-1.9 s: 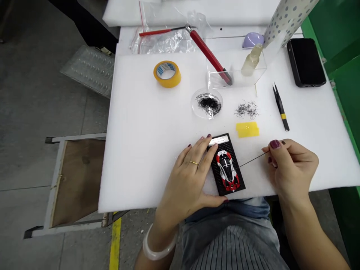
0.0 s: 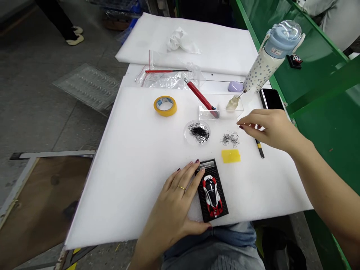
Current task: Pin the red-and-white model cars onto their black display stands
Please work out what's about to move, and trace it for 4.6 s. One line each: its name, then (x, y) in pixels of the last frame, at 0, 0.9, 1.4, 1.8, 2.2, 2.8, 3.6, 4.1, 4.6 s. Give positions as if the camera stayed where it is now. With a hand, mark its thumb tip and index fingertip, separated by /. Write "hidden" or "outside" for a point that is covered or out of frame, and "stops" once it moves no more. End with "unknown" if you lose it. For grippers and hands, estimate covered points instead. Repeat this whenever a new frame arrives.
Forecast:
left hand: (211, 219)/(204, 170) (212, 221)/(204, 170) (210, 219)/(204, 170) (211, 220)/(204, 170) (211, 220)/(204, 170) (215, 218)/(207, 173) (211, 220)/(201, 191) (211, 216)/(201, 191) (213, 210)/(201, 190)
right hand: (243, 125)/(237, 128) (241, 134)/(235, 135) (241, 134)/(236, 136) (241, 135)/(238, 137) (246, 134)/(243, 136) (238, 153)/(233, 155) (241, 167)/(235, 167) (224, 199)/(218, 203) (222, 196)/(217, 203)

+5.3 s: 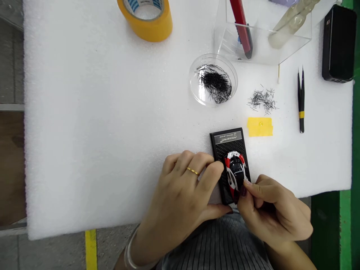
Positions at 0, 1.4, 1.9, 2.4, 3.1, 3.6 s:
red-and-white model car on black stand: (233, 168) (247, 177) (257, 173) (254, 173) (254, 173) (260, 175)
left hand: (229, 194)/(220, 172) (264, 236)/(230, 161) unknown
right hand: (245, 183)/(244, 192) (273, 186)/(269, 185) (288, 167)/(263, 162) (282, 169)/(258, 164) (285, 170)/(256, 164) (277, 201)/(283, 181)

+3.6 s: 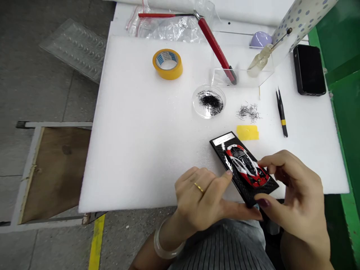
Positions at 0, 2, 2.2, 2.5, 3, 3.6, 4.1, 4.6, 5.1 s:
red-and-white model car on black stand: (245, 167) outside outside outside outside hidden hidden hidden hidden
red-and-white model car on black stand: hidden hidden outside (272, 176) (226, 166) stops
thin metal glue applicator needle: (280, 40) (280, 40) (280, 40) (280, 40) (280, 40) (295, 134) (257, 162) (328, 99) (282, 38)
left hand: (260, 204)/(230, 178) (233, 178)/(228, 175) (231, 180)/(228, 175) (233, 207)/(219, 160) (216, 190)/(216, 161) (225, 189)/(217, 156) (225, 189)/(216, 157) (224, 187)/(214, 157) (223, 186)/(216, 157)

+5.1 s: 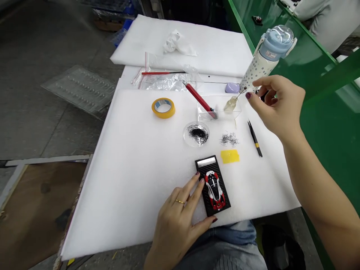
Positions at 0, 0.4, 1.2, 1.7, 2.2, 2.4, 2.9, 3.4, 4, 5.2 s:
right hand: (251, 94)/(252, 92) (245, 135)/(239, 137) (243, 137)/(241, 141) (244, 138)/(243, 141) (242, 138)/(240, 141) (241, 139)/(239, 143) (242, 138)/(242, 140) (240, 156)/(238, 157) (236, 154)/(234, 157) (226, 193)/(223, 200)

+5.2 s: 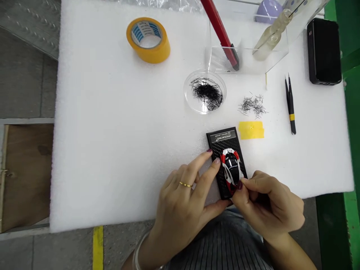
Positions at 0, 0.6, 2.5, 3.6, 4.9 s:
red-and-white model car on black stand: (229, 164) (229, 163) (241, 166) (249, 165) hidden
left hand: (229, 190)/(218, 163) (230, 190)/(217, 162) (246, 224)/(220, 163) (271, 228)/(228, 165) unknown
right hand: (244, 179)/(243, 189) (243, 178)/(241, 188) (274, 159)/(248, 159) (295, 178)/(273, 161) unknown

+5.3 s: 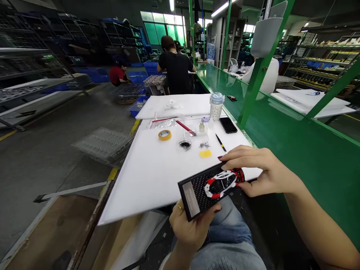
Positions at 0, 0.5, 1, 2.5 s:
red-and-white model car on black stand: (215, 186) (220, 190) (300, 163) hidden
left hand: (215, 203)/(210, 199) (229, 215)/(218, 202) (191, 177)/(194, 180) (190, 173)/(192, 175)
right hand: (237, 182)/(222, 172) (241, 179)/(227, 169) (302, 166)/(307, 167) (237, 131)/(237, 130)

